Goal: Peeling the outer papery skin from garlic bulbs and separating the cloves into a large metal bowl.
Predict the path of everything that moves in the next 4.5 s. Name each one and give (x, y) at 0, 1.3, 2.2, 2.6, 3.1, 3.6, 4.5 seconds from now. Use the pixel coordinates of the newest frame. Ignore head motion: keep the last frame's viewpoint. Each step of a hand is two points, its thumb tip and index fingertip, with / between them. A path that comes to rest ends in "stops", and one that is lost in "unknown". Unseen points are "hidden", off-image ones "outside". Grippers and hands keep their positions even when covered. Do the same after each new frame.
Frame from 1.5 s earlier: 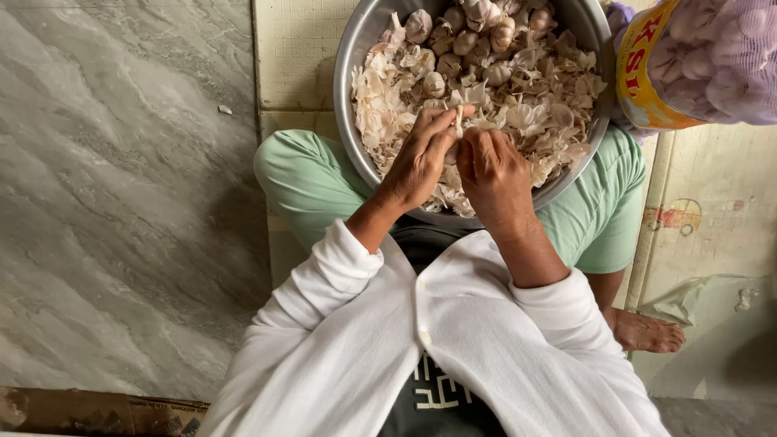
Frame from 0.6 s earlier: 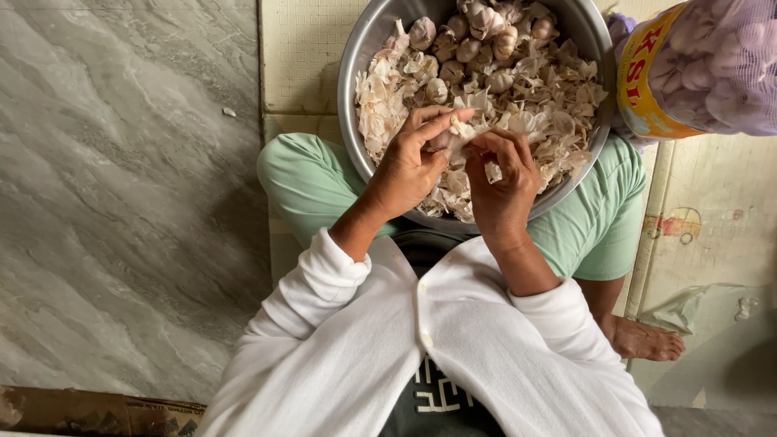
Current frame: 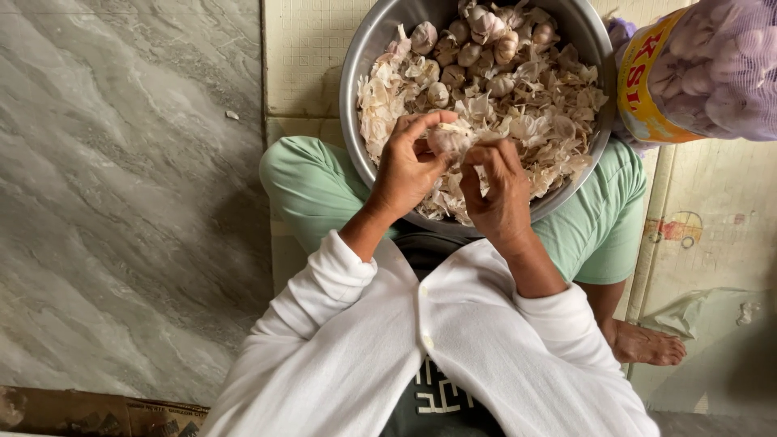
garlic bulb with long stem: (447, 140) (452, 126) (446, 132) (450, 132) (441, 121) (446, 131) (453, 131)
left hand: (457, 154)/(450, 114) (459, 149)/(450, 108) (455, 137)/(447, 108) (452, 141)/(450, 108) (446, 129)/(433, 101) (441, 127)/(440, 109) (438, 123)/(434, 114)
right hand: (466, 158)/(464, 163) (474, 149)/(489, 132) (455, 165)/(456, 168) (462, 151)/(468, 130) (467, 165)/(464, 168) (455, 143)/(474, 123) (470, 161)/(474, 130)

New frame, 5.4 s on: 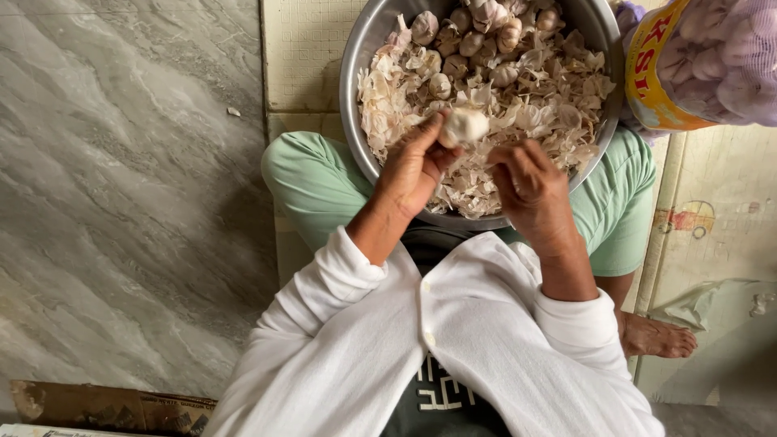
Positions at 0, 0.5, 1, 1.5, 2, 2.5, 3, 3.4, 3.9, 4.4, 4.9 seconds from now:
garlic bulb with long stem: (463, 126) (469, 126) (461, 142) (472, 143) (457, 152) (456, 157) (445, 154) (452, 147) (457, 142) (459, 156) (462, 154)
left hand: (437, 115)/(448, 112) (448, 125)/(447, 117) (448, 127)/(454, 143) (466, 137)/(475, 123) (457, 115)/(467, 131) (466, 128)/(470, 141) (432, 116)/(468, 127) (433, 119)/(459, 129) (446, 129)/(465, 132) (450, 128)/(477, 137) (457, 131)/(470, 142)
right hand: (498, 161)/(491, 160) (469, 143)/(470, 133) (474, 152)/(468, 148) (469, 160)/(477, 114) (444, 154)/(467, 133) (443, 171)/(465, 149) (445, 167)/(458, 138) (492, 144)/(488, 135) (466, 149)/(469, 147) (487, 159)/(482, 164) (458, 162)/(463, 157)

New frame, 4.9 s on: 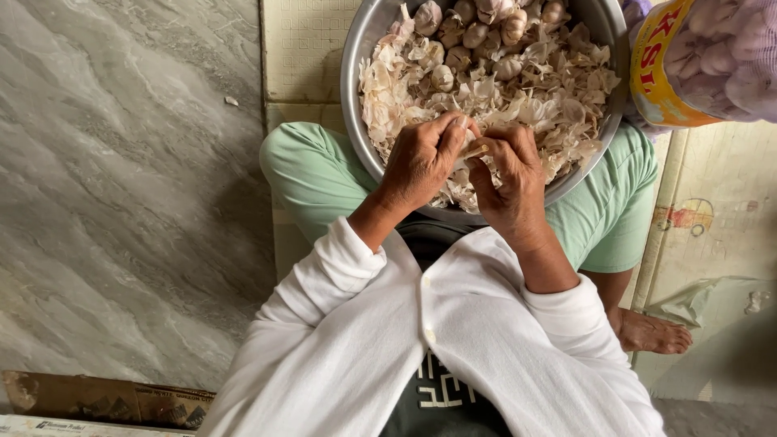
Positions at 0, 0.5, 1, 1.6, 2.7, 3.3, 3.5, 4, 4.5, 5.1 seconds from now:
garlic bulb with long stem: (467, 146) (467, 158) (461, 158) (447, 164) (449, 168) (443, 150) (447, 157) (453, 149) (442, 143) (435, 140)
left hand: (462, 121)/(476, 133) (464, 130)/(468, 160) (463, 148)/(466, 138) (449, 133)/(465, 126) (459, 124)/(460, 157) (447, 104)/(460, 141) (453, 110)/(453, 136) (455, 104)/(449, 135) (445, 96)/(467, 133) (440, 92)/(457, 124)
right hand: (462, 153)/(469, 149) (484, 146)/(485, 150) (542, 144)/(536, 129) (450, 179)/(467, 143) (458, 177)/(466, 153) (469, 175)/(469, 167) (444, 177)/(459, 142) (458, 165)/(454, 167) (453, 178)/(474, 131) (480, 169)/(473, 169)

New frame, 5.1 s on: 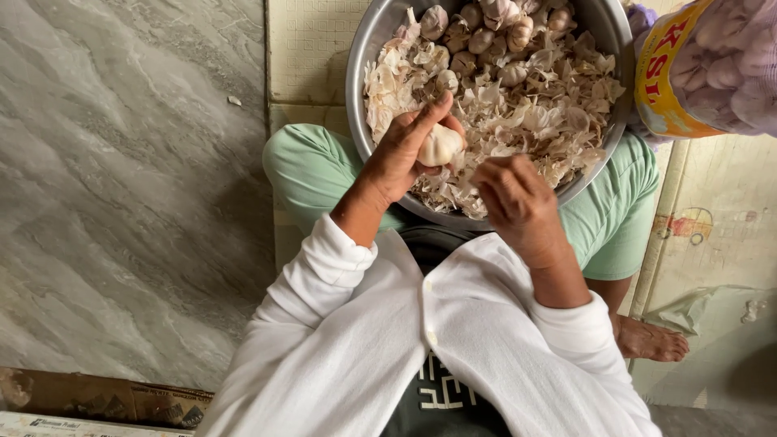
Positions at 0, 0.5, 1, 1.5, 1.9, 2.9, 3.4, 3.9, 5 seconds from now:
garlic bulb with long stem: (439, 144) (443, 153) (449, 161) (453, 166) (430, 137) (435, 175) (460, 158) (473, 163) (452, 153)
left hand: (446, 97)/(461, 129) (455, 109)/(458, 136) (454, 98)/(466, 143) (446, 112)/(458, 144) (405, 83)/(431, 122) (421, 82)/(441, 102) (442, 112)/(481, 129) (463, 134)/(476, 145) (429, 106)/(458, 135)
right hand: (483, 175)/(476, 174) (443, 168)/(445, 152) (458, 180)/(457, 178) (462, 188)/(459, 186) (481, 172)/(494, 131) (444, 184)/(462, 128) (453, 170)/(478, 152) (466, 164)/(480, 159) (496, 164)/(488, 155)

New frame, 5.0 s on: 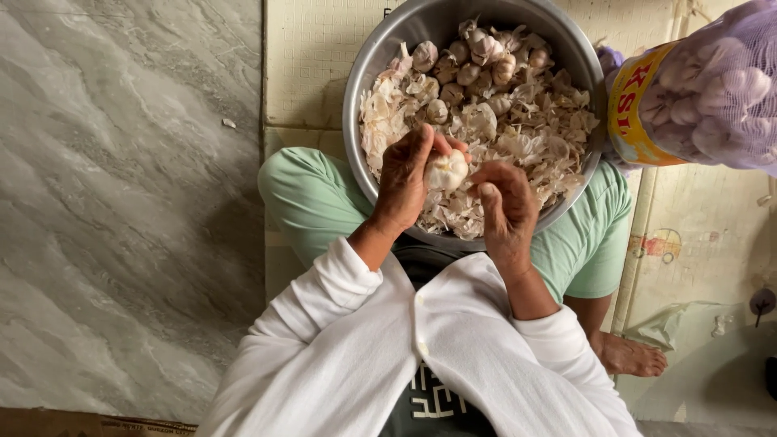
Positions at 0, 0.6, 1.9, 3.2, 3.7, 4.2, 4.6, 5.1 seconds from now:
garlic bulb with long stem: (446, 170) (513, 162) hidden hidden hidden hidden hidden hidden
small round garlic bulb: (436, 110) (436, 110) (436, 110) (441, 150) (435, 161) (441, 165) (439, 156) (423, 139)
left hand: (425, 126)/(451, 154) (432, 133)/(451, 120) (346, 140)/(386, 134) (430, 142)/(442, 124) (432, 145)/(448, 147) (434, 135)/(458, 149) (434, 139)/(450, 149) (407, 109)/(434, 142)
right hand: (486, 182)/(478, 173) (517, 187)/(544, 152) (451, 108)/(444, 96) (453, 158)/(457, 135) (436, 177)/(447, 164) (438, 181)/(450, 186) (440, 180)/(448, 167) (443, 194)/(437, 187)

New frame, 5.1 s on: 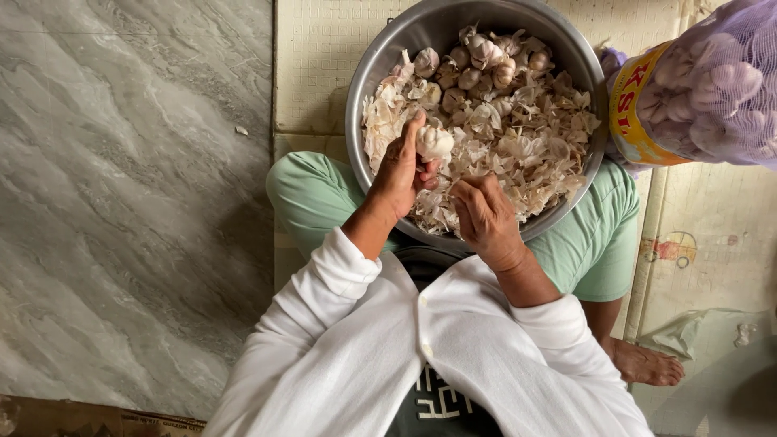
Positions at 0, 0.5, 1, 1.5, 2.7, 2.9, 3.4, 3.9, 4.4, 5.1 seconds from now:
small round garlic bulb: (433, 142) (447, 154) (445, 145) (450, 156) (463, 165) (464, 167) (457, 172) (448, 164) (447, 161) (439, 171)
left hand: (418, 113)/(445, 145) (439, 122)/(456, 145) (439, 127)/(446, 144) (447, 137)/(452, 156) (451, 152)/(467, 156) (456, 146)/(472, 154) (456, 147)/(469, 174) (445, 150)/(470, 145) (442, 149)/(453, 149) (429, 134)/(450, 161)
right hand: (454, 194)/(448, 188) (459, 173)/(460, 168) (448, 166)/(464, 137) (461, 163)/(467, 159) (481, 179)/(479, 179) (481, 186)/(480, 184) (505, 176)/(505, 176) (502, 170)/(505, 155) (477, 171)/(482, 182) (445, 189)/(453, 167)

